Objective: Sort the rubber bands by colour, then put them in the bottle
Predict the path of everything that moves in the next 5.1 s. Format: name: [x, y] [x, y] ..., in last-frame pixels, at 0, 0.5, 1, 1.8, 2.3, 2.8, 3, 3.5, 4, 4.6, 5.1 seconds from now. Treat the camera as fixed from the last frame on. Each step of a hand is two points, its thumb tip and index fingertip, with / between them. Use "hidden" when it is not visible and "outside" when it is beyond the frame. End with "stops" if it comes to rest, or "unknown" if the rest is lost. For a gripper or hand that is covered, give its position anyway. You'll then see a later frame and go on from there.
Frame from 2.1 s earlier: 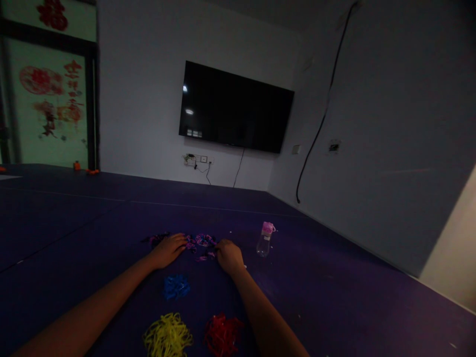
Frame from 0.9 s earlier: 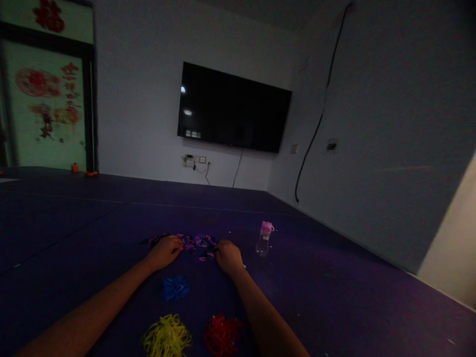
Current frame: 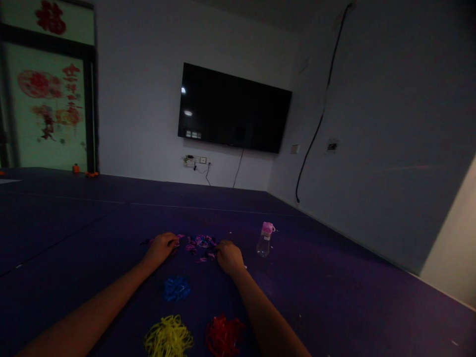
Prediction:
left hand: [176, 241]/[181, 244] [173, 241]/[184, 238] [176, 240]/[185, 239] [181, 243]/[186, 246] [181, 243]/[187, 245] [182, 245]/[186, 247] [180, 246]/[187, 243] [179, 246]/[186, 245] [180, 247]/[183, 249] [179, 248]/[181, 252] [184, 248]/[187, 252]

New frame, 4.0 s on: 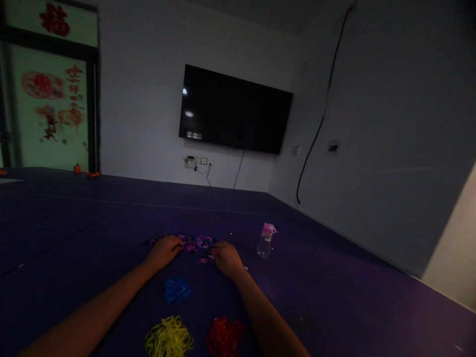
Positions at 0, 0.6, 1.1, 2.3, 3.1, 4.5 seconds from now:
left hand: [180, 248]/[184, 250] [180, 248]/[181, 252] [184, 249]/[187, 252] [190, 254]/[193, 256] [189, 250]/[187, 256] [188, 249]/[192, 252]

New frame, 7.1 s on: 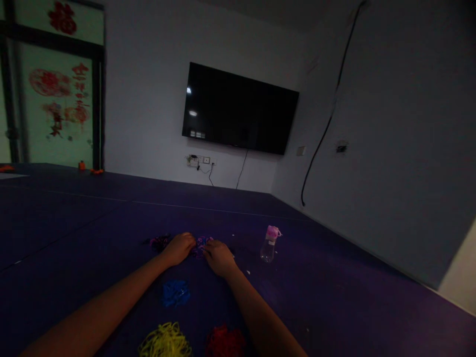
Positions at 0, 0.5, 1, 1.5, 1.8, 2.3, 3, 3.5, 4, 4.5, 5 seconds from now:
left hand: [194, 244]/[194, 251] [192, 247]/[198, 246] [190, 246]/[195, 251] [192, 245]/[202, 246] [193, 246]/[200, 247] [195, 250]/[203, 253] [198, 252]/[201, 256] [193, 242]/[193, 247] stops
right hand: [204, 252]/[202, 251] [205, 251]/[203, 251] [209, 246]/[207, 245] [203, 252]/[201, 244] [203, 251]/[201, 249] [212, 249]/[211, 248] [212, 255]/[204, 251] [212, 255]/[202, 248] [220, 246]/[208, 242] [219, 248]/[207, 243] [215, 251]/[203, 246]

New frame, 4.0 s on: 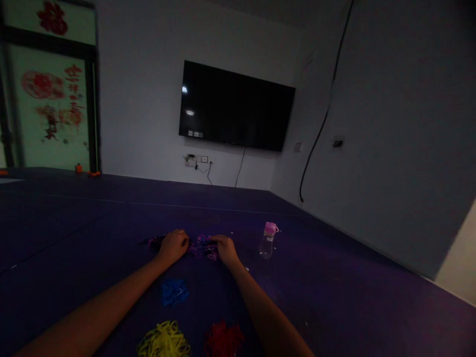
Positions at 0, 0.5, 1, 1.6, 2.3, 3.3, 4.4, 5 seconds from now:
left hand: [187, 241]/[188, 244] [187, 240]/[188, 244] [188, 241]/[191, 244] [195, 247]/[200, 245] [195, 246]/[200, 247] [192, 244]/[194, 250] [192, 244]/[199, 249] [192, 246]/[199, 252]
right hand: [219, 244]/[207, 240] [218, 246]/[206, 242] [214, 249]/[202, 245] [205, 255]/[193, 249] [208, 254]/[202, 254] [211, 252]/[202, 246] [210, 253]/[202, 254] [213, 249]/[202, 251]

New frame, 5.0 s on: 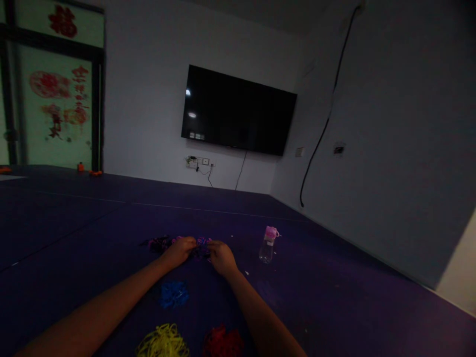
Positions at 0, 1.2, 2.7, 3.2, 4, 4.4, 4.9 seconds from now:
left hand: [191, 249]/[198, 254] [191, 249]/[200, 252] [197, 250]/[201, 253] [197, 248]/[201, 250] [194, 247]/[197, 252] [189, 242]/[191, 249] [192, 241]/[194, 245]

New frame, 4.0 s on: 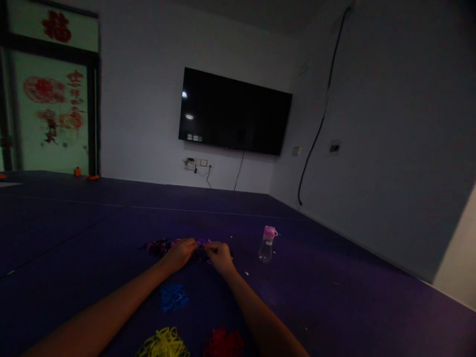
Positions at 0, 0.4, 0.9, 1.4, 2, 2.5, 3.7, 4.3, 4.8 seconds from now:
left hand: [193, 249]/[197, 254] [189, 245]/[191, 252] [191, 243]/[194, 247] [190, 247]/[198, 249] [194, 250]/[204, 248] [193, 251]/[200, 254] [180, 272]/[181, 275] [193, 247]/[195, 249] [194, 252]/[194, 256]
right hand: [206, 247]/[201, 253] [211, 249]/[207, 255] [208, 256]/[203, 261] [209, 254]/[204, 261] [204, 250]/[204, 260] [200, 250]/[203, 264] [190, 257]/[189, 263] [199, 258]/[196, 261] [201, 256]/[195, 258]

